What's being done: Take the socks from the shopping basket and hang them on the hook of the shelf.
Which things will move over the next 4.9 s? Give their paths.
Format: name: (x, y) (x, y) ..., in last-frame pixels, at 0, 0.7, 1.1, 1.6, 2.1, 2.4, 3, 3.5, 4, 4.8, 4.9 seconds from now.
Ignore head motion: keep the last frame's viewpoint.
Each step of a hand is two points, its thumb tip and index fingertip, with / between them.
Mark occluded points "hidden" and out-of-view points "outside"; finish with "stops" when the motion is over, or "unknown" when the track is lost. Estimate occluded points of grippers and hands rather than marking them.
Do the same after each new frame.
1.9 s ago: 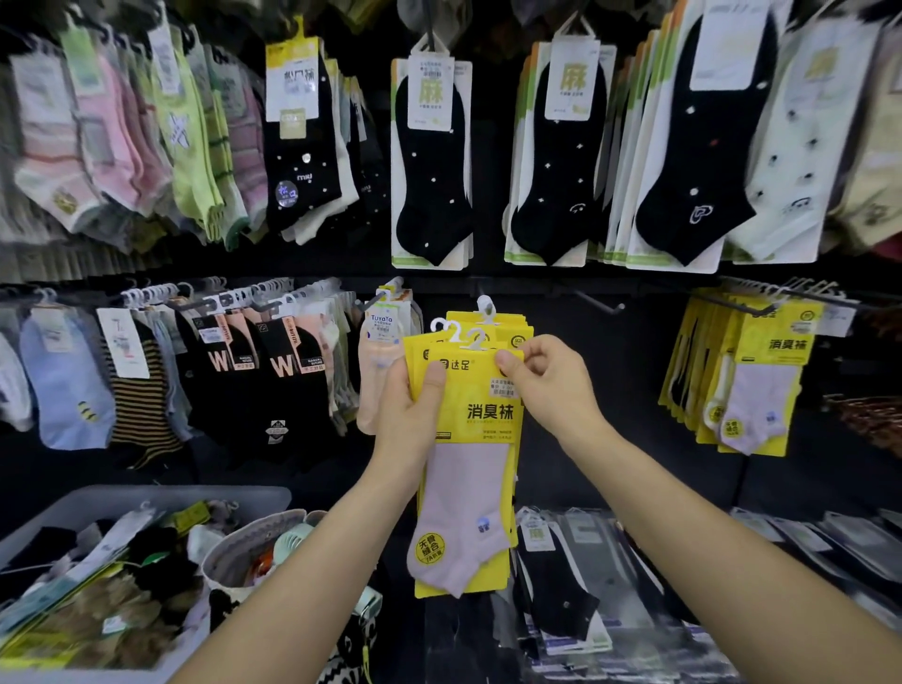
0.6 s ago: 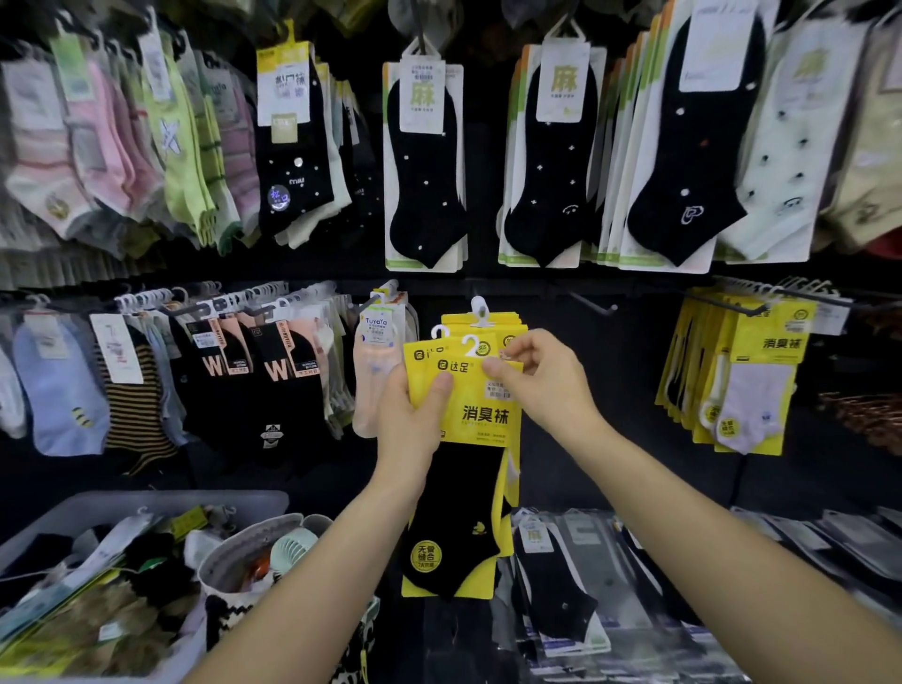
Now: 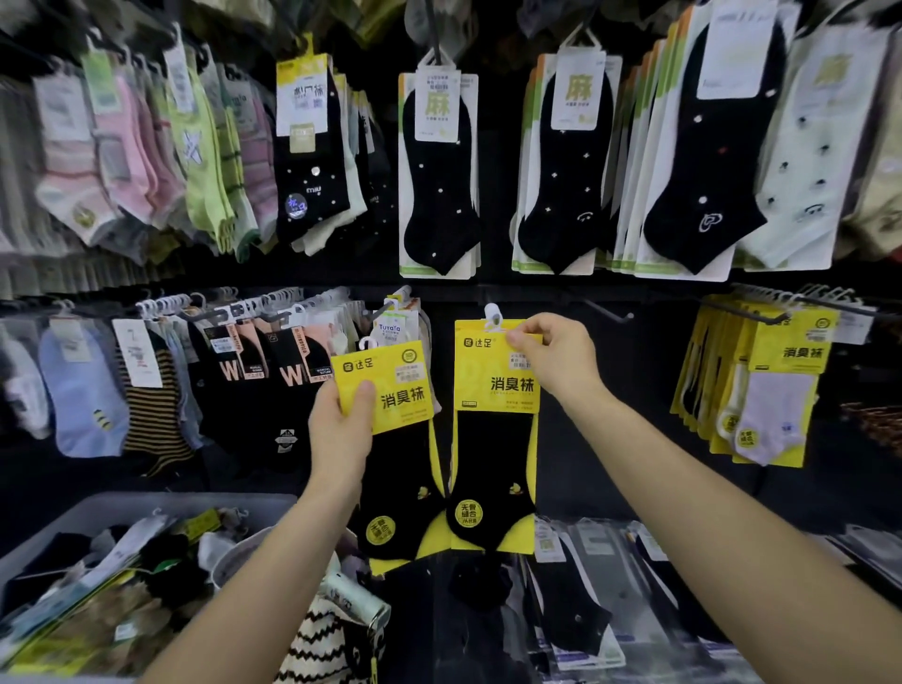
black socks on yellow card: (493, 440) (496, 430) (524, 432) hidden hidden hidden hidden hidden hidden hidden hidden
black socks on yellow card: (395, 458) (405, 458) (466, 475) (499, 437) (495, 429) (487, 422) (489, 421) (483, 385) stops
left hand: (362, 382)/(369, 379) (377, 383)/(383, 379) (459, 394)/(464, 390) (477, 360)/(472, 363) (491, 348)/(479, 329) (475, 345)/(487, 330) (475, 375)/(486, 360) (482, 670)/(460, 631) outside outside outside
right hand: (508, 329)/(510, 336) (510, 327)/(499, 326) (517, 330)/(512, 340) (505, 308)/(504, 318) (496, 352)/(506, 332) (491, 351)/(507, 329) (502, 380)/(509, 359) (569, 666)/(573, 628) outside outside outside

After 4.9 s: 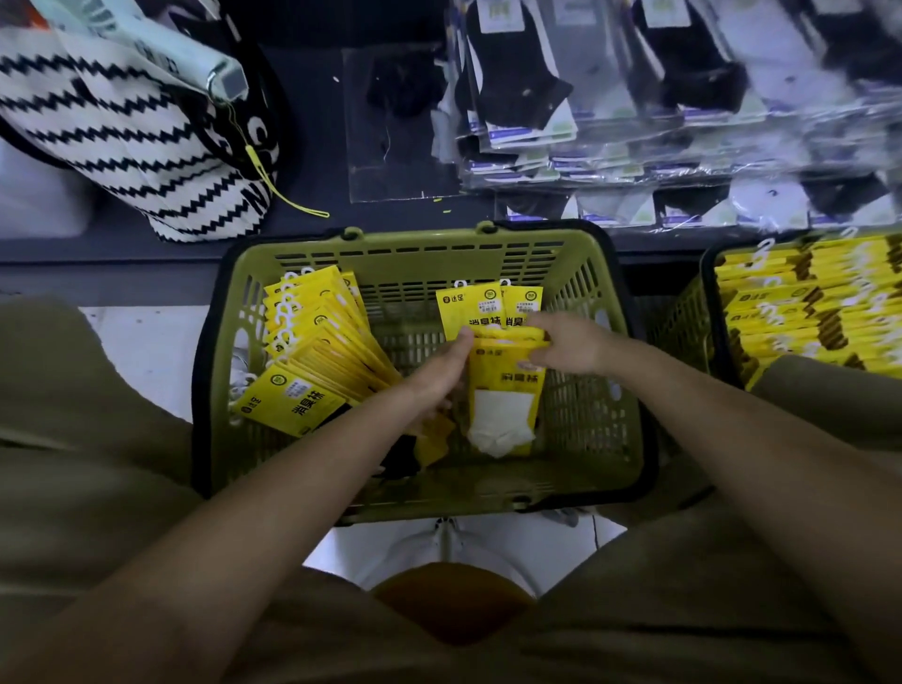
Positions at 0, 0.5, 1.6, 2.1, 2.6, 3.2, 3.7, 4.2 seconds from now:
white socks on yellow card: (505, 391) (492, 384) (458, 354) (411, 253) outside hidden outside hidden
left hand: (470, 328)/(472, 347) (481, 324)/(456, 318) (442, 332)/(427, 305) (389, 164)/(376, 148) outside unknown
right hand: (524, 357)/(518, 338) (504, 332)/(527, 316) (467, 349)/(483, 312) (419, 190)/(468, 166) outside unknown

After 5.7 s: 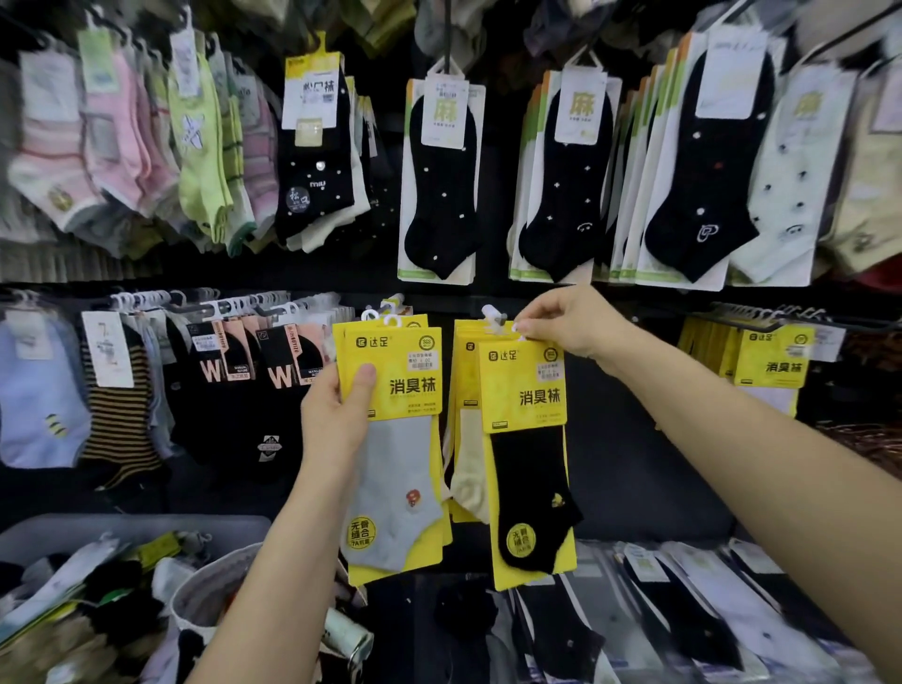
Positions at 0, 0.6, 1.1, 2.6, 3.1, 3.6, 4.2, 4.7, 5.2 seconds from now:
black socks on yellow card: (528, 461) (493, 428) (523, 456) hidden hidden hidden hidden hidden hidden
gray socks on yellow card: (393, 451) (410, 454) (463, 467) hidden hidden hidden hidden hidden hidden
beige socks on yellow card: hidden hidden hidden hidden (515, 445) (488, 434) (500, 420) (503, 435) (501, 517)
left hand: (367, 362)/(373, 361) (390, 364)/(398, 366) (433, 373)/(439, 374) (486, 395)/(488, 397) (488, 407)/(490, 407) (470, 414)/(451, 392) (478, 410)/(475, 385) (482, 443)/(459, 423) outside
right hand: (516, 320)/(515, 322) (508, 304)/(505, 311) (484, 345)/(499, 344) (508, 350)/(506, 356) (530, 317)/(529, 326) (510, 348)/(533, 329) (498, 390)/(520, 362) (507, 444)/(526, 423) outside

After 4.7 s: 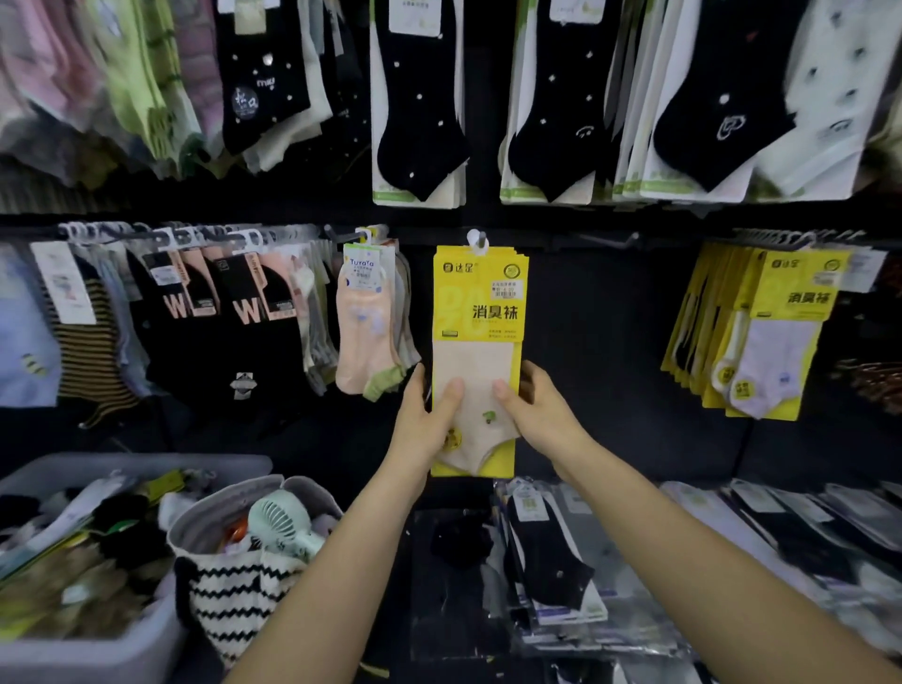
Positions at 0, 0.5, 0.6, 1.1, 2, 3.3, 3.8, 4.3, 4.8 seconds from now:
beige socks on yellow card: (476, 364) (480, 310) stops
black socks on yellow card: hidden outside outside outside outside outside outside (522, 513) (500, 420)
lavender socks on yellow card: hidden hidden hidden hidden hidden hidden hidden (445, 505) (428, 438)
left hand: (464, 378)/(443, 359) outside outside outside outside outside (505, 609)/(481, 580) (481, 380)/(466, 366) (458, 342)/(441, 319)
right hand: (492, 379)/(516, 359) outside outside outside outside outside (519, 594)/(555, 601) (527, 387)/(531, 386) (499, 306)/(512, 297)

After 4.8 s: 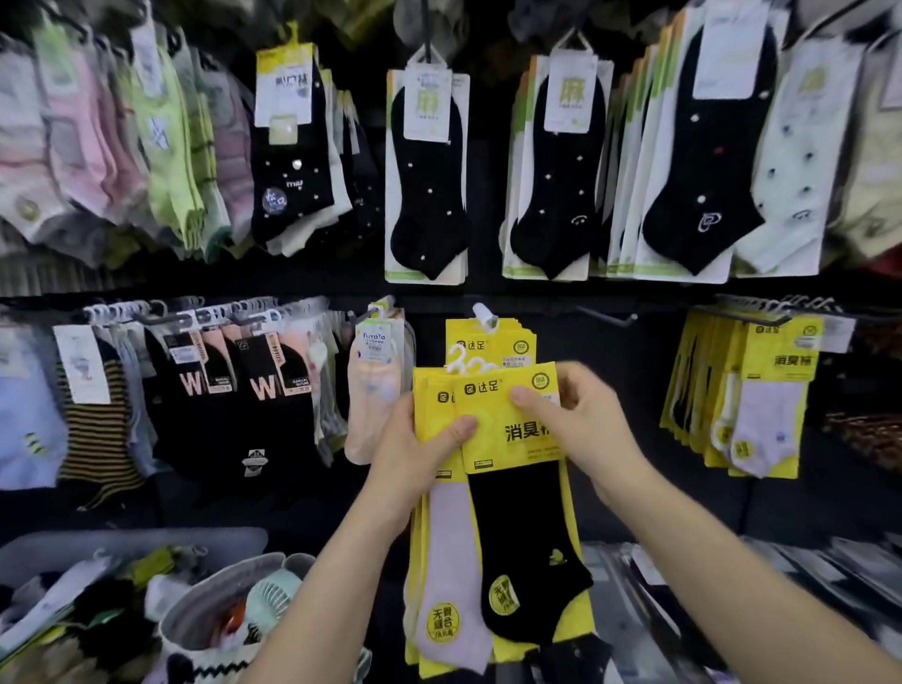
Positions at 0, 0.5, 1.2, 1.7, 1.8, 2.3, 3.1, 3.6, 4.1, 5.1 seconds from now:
black socks on yellow card: (524, 505) (518, 485) (501, 440) (485, 442) (484, 443) (493, 442) hidden hidden hidden hidden
lavender socks on yellow card: (448, 519) (437, 503) (393, 491) (380, 499) (376, 501) (389, 510) (519, 488) (504, 465) (499, 445) hidden
cream socks on yellow card: hidden hidden hidden hidden hidden hidden (428, 501) (391, 488) (421, 493) (467, 498)
left hand: (475, 422)/(456, 396) (453, 402)/(441, 384) (390, 385)/(379, 367) (378, 389)/(366, 370) (376, 391)/(364, 371) (395, 395)/(381, 374) (416, 369)/(418, 348) (361, 356)/(365, 357) (406, 359)/(408, 357) (457, 377)/(459, 375)
right hand: (513, 385)/(525, 377) (515, 315)/(513, 333) (499, 312)/(496, 321) (512, 359)/(530, 361) (513, 379)/(524, 386) (527, 363)/(551, 361) (528, 349)/(531, 352) (513, 341)/(518, 343) (502, 331)/(522, 343) (500, 341)/(503, 353)

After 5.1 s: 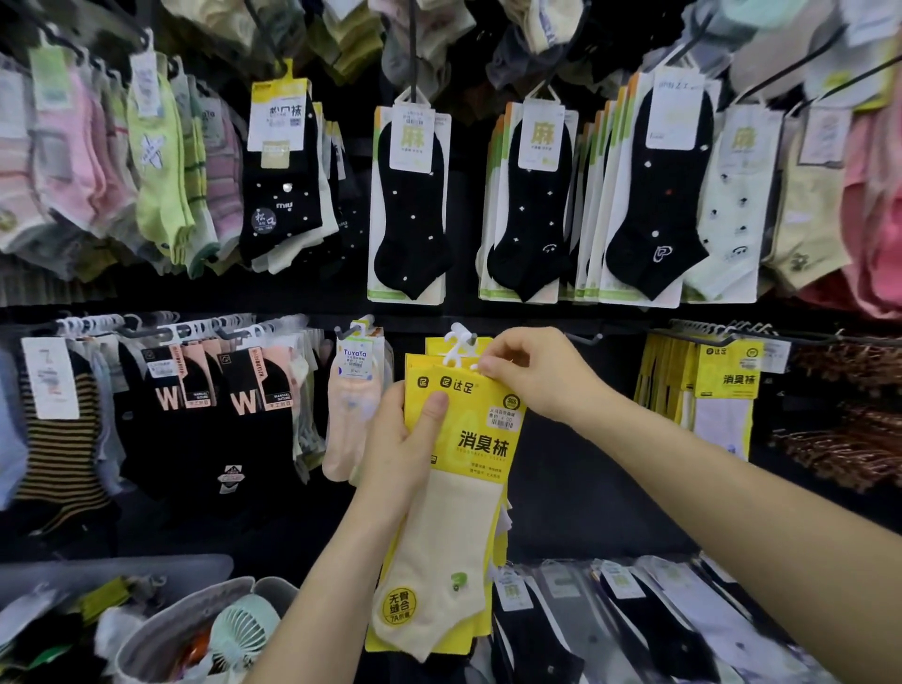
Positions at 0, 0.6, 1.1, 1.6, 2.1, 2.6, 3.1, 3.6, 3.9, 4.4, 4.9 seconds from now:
cream socks on yellow card: (448, 505) (449, 473) (462, 457) hidden hidden hidden hidden hidden hidden hidden hidden
gray socks on yellow card: hidden (367, 512) (356, 504) (447, 512) (458, 516) (482, 459) (473, 458) (499, 475) hidden hidden hidden
cream socks on yellow card: hidden hidden hidden hidden (395, 520) (372, 485) (385, 489) (431, 504) (454, 505) (472, 468) (503, 460)
plain black socks on yellow card: hidden hidden hidden hidden hidden hidden hidden hidden hidden (377, 473) (431, 488)
left hand: (439, 390)/(440, 388) (342, 376)/(355, 390) (325, 366)/(339, 385) (415, 373)/(423, 379) (422, 387)/(427, 377) (331, 367)/(344, 363) (359, 369)/(372, 365) (431, 391)/(429, 382) (436, 392)/(440, 393) (338, 374)/(351, 374) (414, 377)/(425, 385)
right hand: (479, 356)/(482, 368) (493, 321)/(490, 335) (480, 319)/(479, 327) (457, 373)/(469, 365) (470, 381)/(476, 378) (498, 344)/(502, 345) (485, 358)/(495, 352) (466, 362)/(477, 368) (489, 357)/(488, 367) (484, 324)/(481, 336) (475, 331)/(478, 349)

